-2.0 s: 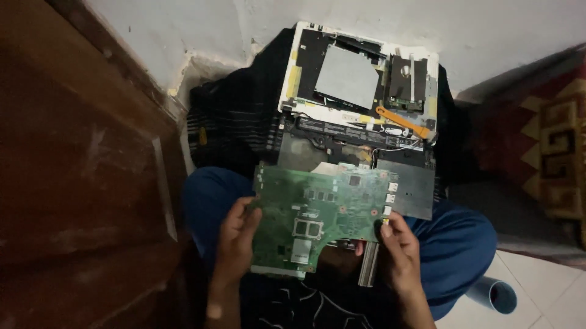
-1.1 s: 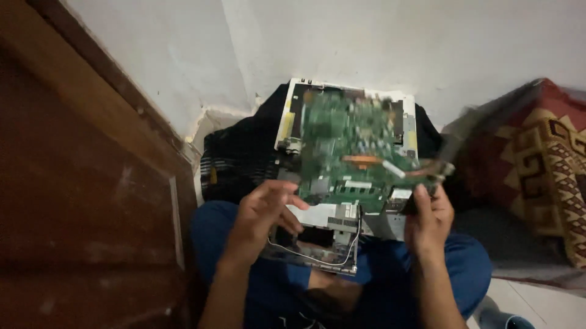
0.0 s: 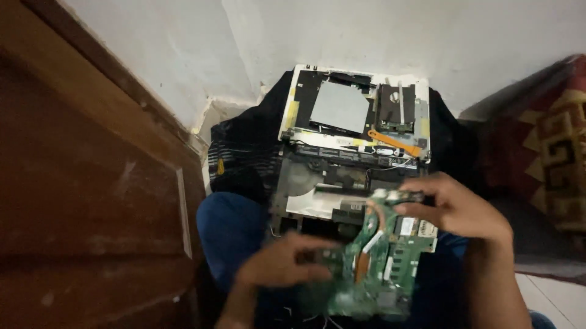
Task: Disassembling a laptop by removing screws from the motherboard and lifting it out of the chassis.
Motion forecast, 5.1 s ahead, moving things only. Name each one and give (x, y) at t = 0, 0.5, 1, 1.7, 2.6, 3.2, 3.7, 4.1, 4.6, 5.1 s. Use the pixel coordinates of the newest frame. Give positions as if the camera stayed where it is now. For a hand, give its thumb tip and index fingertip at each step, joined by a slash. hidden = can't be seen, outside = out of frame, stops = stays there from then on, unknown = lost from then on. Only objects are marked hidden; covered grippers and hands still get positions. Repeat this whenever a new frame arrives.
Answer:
green laptop motherboard: (377, 256) (297, 157) (376, 101) (378, 125) (362, 122) (352, 122) (347, 123) (338, 128) (341, 122) (341, 120)
left hand: (330, 274)/(346, 252) (281, 202)/(290, 201) (347, 183)/(338, 158) (318, 169)/(322, 168) (318, 170)/(321, 167) (317, 168)/(320, 167) (315, 166)/(317, 168) stops
right hand: (395, 211)/(397, 216) (437, 190)/(391, 150) (403, 138)/(411, 127) (403, 152)/(408, 149) (388, 144)/(391, 142) (383, 151)/(386, 153) (376, 157)/(380, 157) (368, 153)/(371, 153) (368, 147)/(372, 148) (368, 145)/(377, 138)

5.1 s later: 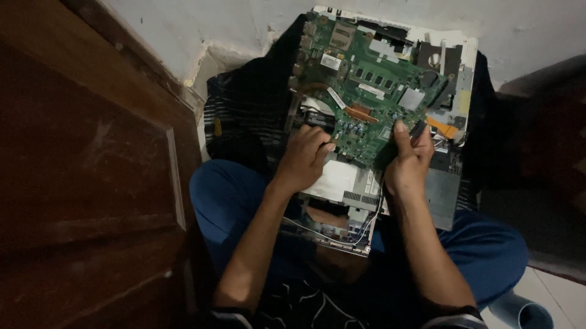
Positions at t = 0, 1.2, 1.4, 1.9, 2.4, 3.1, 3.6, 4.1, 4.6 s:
green laptop motherboard: (368, 90) (378, 90) (376, 90) (374, 85) (381, 78) (385, 81) (385, 78) stops
left hand: (332, 143)/(327, 149) (330, 143)/(332, 127) (329, 144)/(329, 129) (328, 136)/(325, 120) (351, 150)/(350, 142) (348, 138)/(344, 143) (352, 147)/(349, 142) (352, 148)/(350, 143) (348, 140)/(346, 139)
right hand: (399, 125)/(409, 117) (402, 129)/(426, 124) (401, 139)/(424, 135) (400, 124)/(407, 118) (411, 113)/(413, 111) (409, 116)/(414, 109) (413, 121)/(416, 113) (412, 119)/(419, 110) (407, 123)/(415, 115)

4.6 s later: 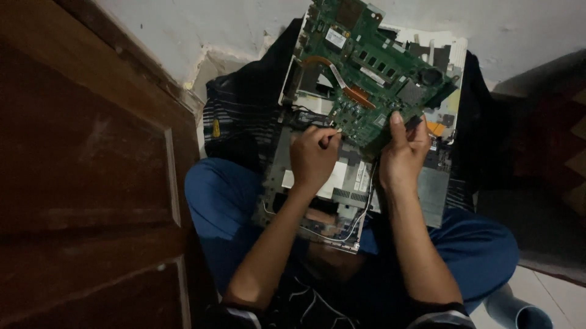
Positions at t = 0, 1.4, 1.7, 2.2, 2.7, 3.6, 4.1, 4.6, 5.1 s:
green laptop motherboard: (370, 77) (359, 72) (374, 69) (367, 75) (365, 79) (364, 85) (360, 86) (362, 87) (364, 88)
left hand: (337, 137)/(336, 136) (329, 136)/(328, 139) (329, 136)/(328, 141) (333, 138)/(333, 140) (333, 138)/(335, 143) (335, 144)/(333, 138) (335, 144)/(332, 139) (328, 141)/(332, 137) (324, 142)/(333, 137)
right hand: (396, 120)/(404, 112) (387, 102)/(395, 92) (405, 106)/(413, 98) (398, 111)/(411, 102) (396, 119)/(406, 113) (392, 125)/(394, 123) (387, 123)/(388, 122) (389, 128)/(393, 126) (388, 129)/(389, 126)

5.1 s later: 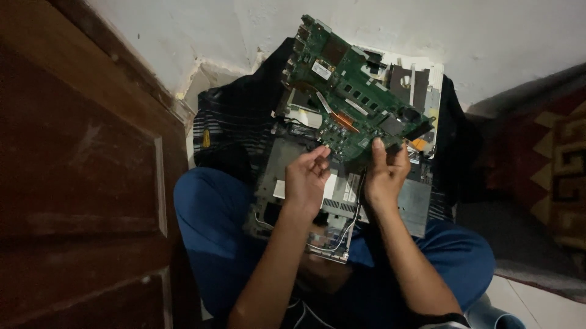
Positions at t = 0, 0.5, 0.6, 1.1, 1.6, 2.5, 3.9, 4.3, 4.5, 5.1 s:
green laptop motherboard: (353, 103) (350, 106) (347, 105) (303, 169) (314, 195) (313, 198) (305, 200) (310, 201) stops
left hand: (316, 152)/(323, 148) (320, 152)/(324, 149) (319, 153)/(323, 150) (198, 152)/(256, 151) (248, 204)/(255, 190) (252, 223)/(247, 188) (258, 214)/(248, 181) (335, 159)/(330, 132) (338, 161)/(333, 134) (336, 159)/(333, 136)
right hand: (375, 141)/(376, 139) (374, 143)/(375, 141) (373, 144)/(374, 144) (357, 201)/(345, 171) (377, 208)/(381, 186) (364, 209)/(386, 206) (352, 211)/(351, 202) (350, 208)/(347, 203) (350, 209)/(348, 204) (340, 205)/(349, 198)

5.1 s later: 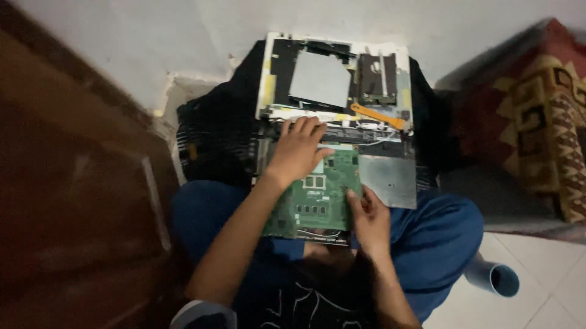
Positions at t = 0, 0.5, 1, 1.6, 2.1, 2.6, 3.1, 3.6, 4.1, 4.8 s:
green laptop motherboard: (313, 192) (310, 193) (309, 194) (303, 194) (301, 190) (303, 191) (304, 189) (303, 189) (306, 190) (307, 191)
left hand: (331, 149)/(324, 128) (327, 154)/(322, 127) (256, 205)/(259, 192) (251, 192)/(263, 193) (257, 179)/(261, 192) (254, 180)/(263, 183) (257, 182)/(264, 189) (254, 180)/(257, 197) (254, 179)/(258, 198) (255, 178)/(263, 193)
right hand: (342, 191)/(349, 184) (330, 238)/(349, 203) (305, 242)/(318, 203) (260, 241)/(257, 183) (253, 238)/(254, 183) (246, 217)/(256, 167) (252, 194)/(258, 165) (252, 187)/(256, 163) (255, 185)/(258, 163) (258, 177)/(262, 158)

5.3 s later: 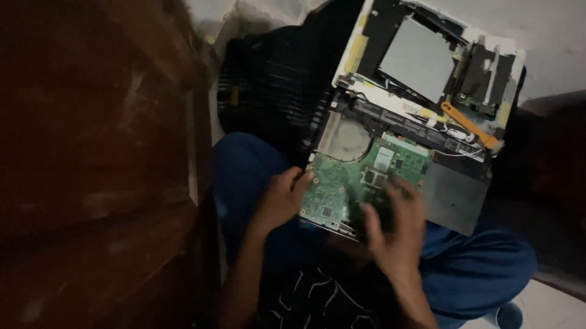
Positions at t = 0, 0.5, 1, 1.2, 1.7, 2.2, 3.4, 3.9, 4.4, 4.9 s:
black and white screwdriver: (457, 134) (457, 134) (457, 134) (457, 134) (457, 134) (457, 134) (489, 123) outside outside outside
left hand: (311, 175)/(302, 192) (324, 147)/(301, 169) (326, 141)/(303, 169) (327, 141)/(310, 169) (320, 141)/(310, 151) (316, 141)/(310, 164) (314, 163)/(314, 164) (328, 173)/(324, 165) (319, 162)/(306, 186) (325, 161)/(310, 178)
right hand: (365, 205)/(381, 182) (397, 224)/(394, 233) (397, 223)/(406, 241) (401, 223)/(405, 239) (464, 154)/(472, 132) (329, 161)/(324, 141) (480, 136)/(489, 118) outside outside outside

